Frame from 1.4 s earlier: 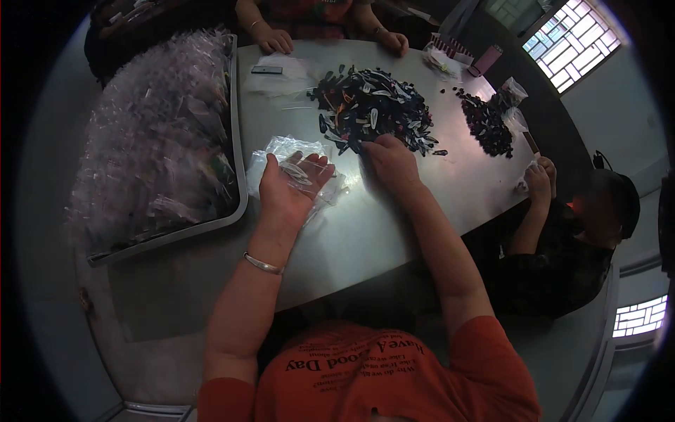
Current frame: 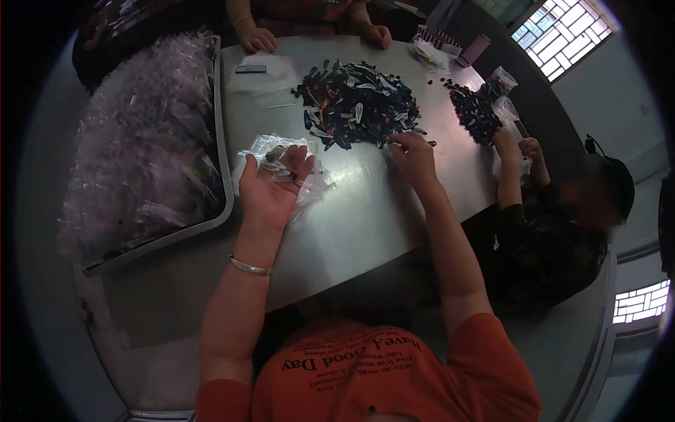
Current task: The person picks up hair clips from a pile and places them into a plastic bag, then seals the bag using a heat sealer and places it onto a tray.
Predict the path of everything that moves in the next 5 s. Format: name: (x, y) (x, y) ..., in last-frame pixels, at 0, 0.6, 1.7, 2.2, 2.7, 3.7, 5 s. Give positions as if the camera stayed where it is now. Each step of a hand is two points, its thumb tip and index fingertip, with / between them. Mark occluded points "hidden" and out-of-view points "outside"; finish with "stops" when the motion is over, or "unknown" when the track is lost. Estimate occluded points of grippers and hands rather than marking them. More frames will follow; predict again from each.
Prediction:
bunch of hair clips: (278, 167) (281, 167) (285, 169) (284, 167) (308, 160) (306, 167) (301, 160)
small clear plastic bag: hidden hidden hidden (312, 178) (319, 144) (321, 161) (319, 130)
left hand: (249, 155)/(283, 146) (254, 156)/(284, 150) (254, 160)/(291, 149) (254, 161)/(286, 147) (284, 151)/(302, 150) (284, 151)/(295, 156) (281, 150)/(291, 145)
right hand: (392, 147)/(393, 138) (385, 152)/(387, 143) (314, 168)/(313, 153) (323, 178)/(325, 160) (342, 139)/(332, 123) (401, 145)/(401, 139) (335, 139)/(348, 107)

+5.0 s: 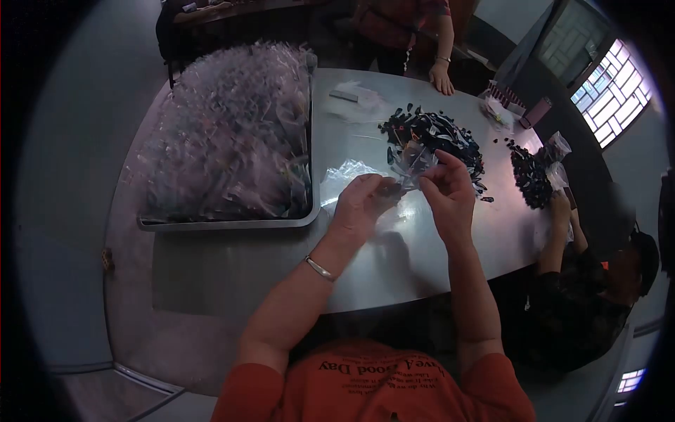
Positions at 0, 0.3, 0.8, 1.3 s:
small clear plastic bag: (410, 169) (397, 185) (309, 111) (299, 117)
left hand: (375, 177)/(383, 175) (396, 195)/(393, 185) (315, 117)/(309, 117) (302, 128)/(293, 127)
right hand: (422, 179)/(436, 155) (412, 180)/(413, 156) (416, 176)/(417, 167) (410, 183)/(408, 177)

